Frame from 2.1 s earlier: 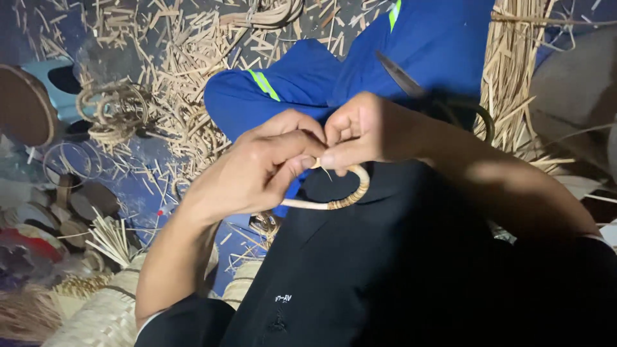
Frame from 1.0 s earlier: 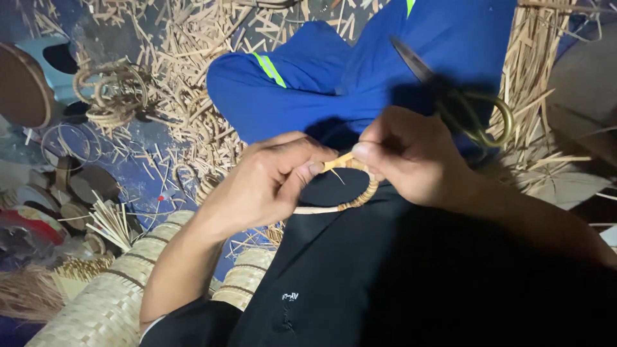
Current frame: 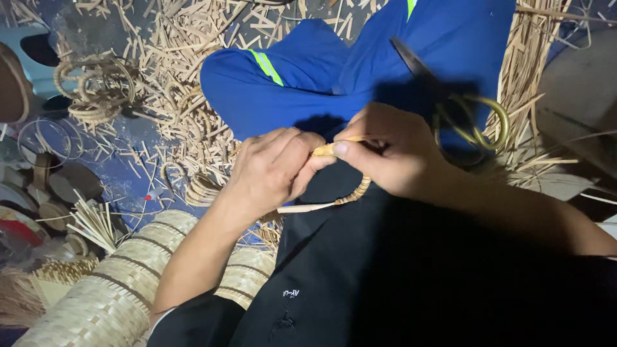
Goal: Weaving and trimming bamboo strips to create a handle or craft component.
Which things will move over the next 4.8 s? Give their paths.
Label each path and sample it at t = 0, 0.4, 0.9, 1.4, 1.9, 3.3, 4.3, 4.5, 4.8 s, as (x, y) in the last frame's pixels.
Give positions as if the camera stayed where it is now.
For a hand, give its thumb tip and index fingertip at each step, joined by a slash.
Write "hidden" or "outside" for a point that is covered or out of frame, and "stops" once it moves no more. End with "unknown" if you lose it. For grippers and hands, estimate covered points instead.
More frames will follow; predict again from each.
wrapped U-shaped cane handle: (364, 181) (359, 190) (366, 174) (369, 181) (372, 174) (291, 27) (327, 27) (327, 26) (323, 13)
brass-handled scissors: (442, 93) (442, 93) (442, 93) (442, 93) (442, 93) (448, 104) (379, 77) (382, 78) (432, 40)
left hand: (327, 155)/(317, 143) (322, 167)/(320, 158) (321, 154)/(320, 146) (320, 164)/(321, 156) (329, 157)/(324, 145) (263, 104)/(266, 70) (311, 107)/(311, 82) (311, 107)/(312, 85) (288, 95)/(291, 67)
right hand: (341, 148)/(341, 146) (346, 161)/(352, 161) (349, 141)/(355, 151) (354, 156)/(364, 156) (357, 152)/(364, 155) (466, 139)/(481, 117) (385, 117)/(428, 40) (392, 118)/(434, 52) (417, 97)/(464, 62)

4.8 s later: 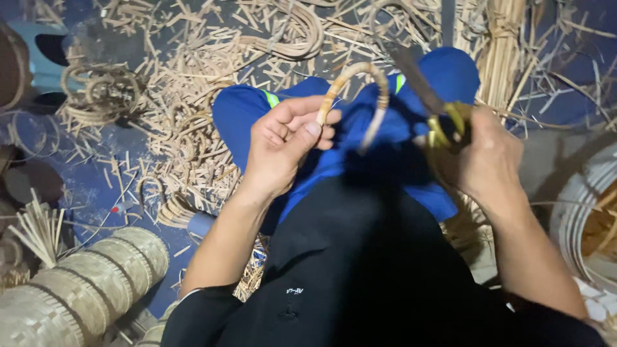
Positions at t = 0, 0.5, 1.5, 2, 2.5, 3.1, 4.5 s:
wrapped U-shaped cane handle: (361, 70) (314, 36) (322, 51) (317, 46) (316, 37) (311, 38) hidden
brass-handled scissors: (434, 106) (473, 158) (386, 141) (387, 141) (389, 148) (377, 147) (398, 179)
left hand: (319, 125)/(325, 104) (304, 107)/(313, 80) (337, 126)/(333, 108) (331, 119)/(331, 103) (315, 111)/(319, 90) (319, 112)/(318, 92) (165, 135)/(148, 127)
right hand: (415, 146)/(451, 126) (431, 184)/(450, 169) (372, 179)/(411, 135) (372, 179)/(402, 145) (382, 185)/(407, 139) (365, 175)/(388, 149) (506, 115)/(510, 78)

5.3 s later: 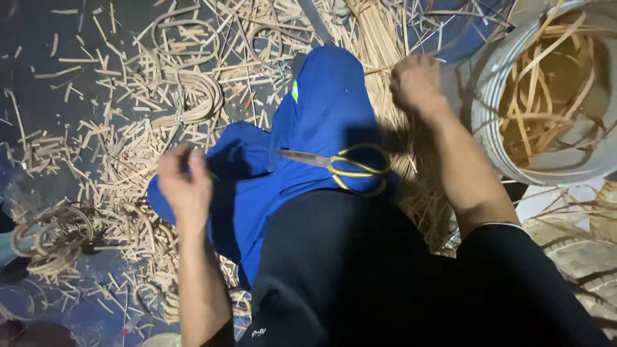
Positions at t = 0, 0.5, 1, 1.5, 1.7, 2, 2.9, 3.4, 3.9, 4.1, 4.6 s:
long thin yellow bamboo strip: (381, 70) (345, 97) (269, 154) (133, 158) (167, 141) (149, 173) (173, 175) (161, 160) (231, 136) (177, 173) (186, 180)
left hand: (193, 154)/(184, 148) (221, 161)/(216, 156) (248, 148)/(248, 129) (22, 214)/(20, 203) (21, 229)/(21, 217) (105, 175)/(105, 167) (84, 202)/(82, 192) (40, 219)/(36, 193) (35, 228)/(42, 213) (45, 224)/(52, 208) (99, 203)/(115, 184)
right hand: (399, 83)/(403, 74) (389, 52)/(389, 51) (298, 163)/(300, 160) (425, 56)/(424, 42) unknown

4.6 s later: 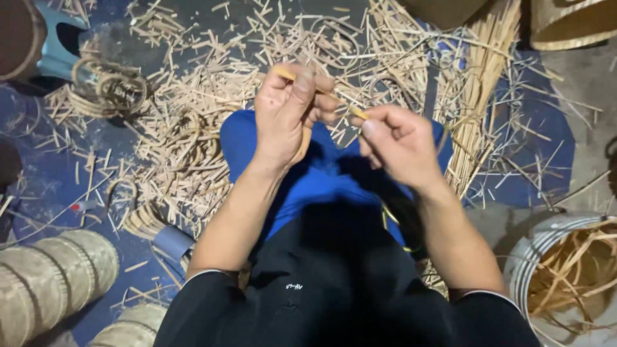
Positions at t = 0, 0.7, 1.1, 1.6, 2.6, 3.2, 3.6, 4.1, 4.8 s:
long thin yellow bamboo strip: (355, 111) (415, 177) (428, 184) (449, 87) (428, 134) (449, 149) (463, 160) (480, 173) (424, 174)
tied bundle of bent canes: (307, 82) (307, 82) (317, 77) (348, 86) (356, 99) (339, 86) stops
bare U-shaped cane: hidden hidden hidden hidden (414, 130) (396, 137) (392, 142) (345, 167) (384, 184)
left hand: (304, 73)/(312, 72) (371, 132)/(362, 139) (327, 105)/(317, 90) (346, 111)/(344, 100) (363, 139)/(361, 111) (393, 119)/(400, 97) (401, 156)/(409, 143) (358, 134)/(362, 123) (390, 197)/(393, 186)
right hand: (365, 123)/(357, 118) (415, 181)/(411, 178) (429, 190)/(423, 191) (404, 135)/(405, 136) (413, 151)/(414, 143) (394, 156)/(406, 147) (473, 142)/(461, 132) (513, 166)/(489, 157) (440, 176)/(441, 172)

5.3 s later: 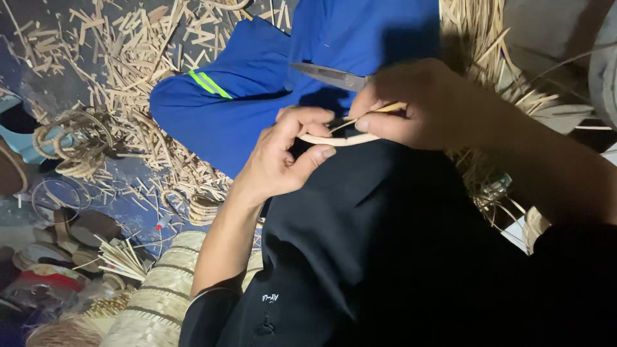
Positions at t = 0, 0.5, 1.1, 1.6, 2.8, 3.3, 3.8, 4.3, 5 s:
long thin yellow bamboo strip: (386, 108) (340, 115) (341, 124) (318, 128) (357, 138) (332, 120) (323, 144) (310, 143) (341, 135)
bare U-shaped cane: (323, 141) (312, 140) (308, 147) (303, 142) (333, 154) (305, 128) (318, 113) (298, 127) (331, 155)
left hand: (331, 149)/(326, 116) (292, 133)/(286, 137) (288, 137)/(282, 141) (308, 148)/(304, 119) (326, 164)/(318, 151) (298, 131)/(293, 125) (309, 120)/(302, 116) (287, 131)/(275, 134) (315, 149)/(310, 147)
right hand: (362, 125)/(361, 116) (367, 115)/(366, 100) (353, 130)/(347, 103) (341, 130)/(338, 121) (380, 122)/(379, 132) (350, 123)/(343, 119) (339, 163)/(336, 159) (331, 141)/(324, 135) (319, 126)/(323, 122)

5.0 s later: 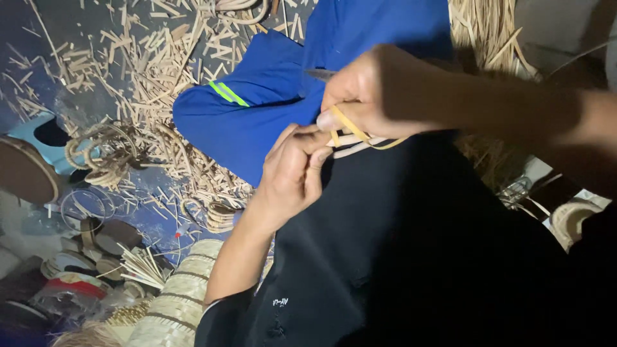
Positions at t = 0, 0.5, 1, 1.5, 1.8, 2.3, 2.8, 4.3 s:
long thin yellow bamboo strip: (352, 127) (330, 133) (362, 131) (315, 149) (303, 123) (300, 128) (321, 137) (331, 130)
bare U-shaped cane: (342, 147) (335, 143) (309, 161) (307, 161) (307, 161) (303, 160) (314, 159) (307, 163)
left hand: (327, 142)/(322, 139) (322, 133)/(324, 125) (298, 124)/(305, 120) (296, 123)/(299, 117) (301, 123)/(302, 117) (302, 128)/(300, 122) (312, 131)/(311, 133) (297, 126)/(299, 117)
right hand: (330, 119)/(334, 115) (331, 120)/(356, 129) (422, 106)/(421, 100) (346, 181)/(339, 162) (328, 148)/(296, 137) (309, 143)/(304, 152) (329, 145)/(310, 134) (409, 119)/(421, 122)

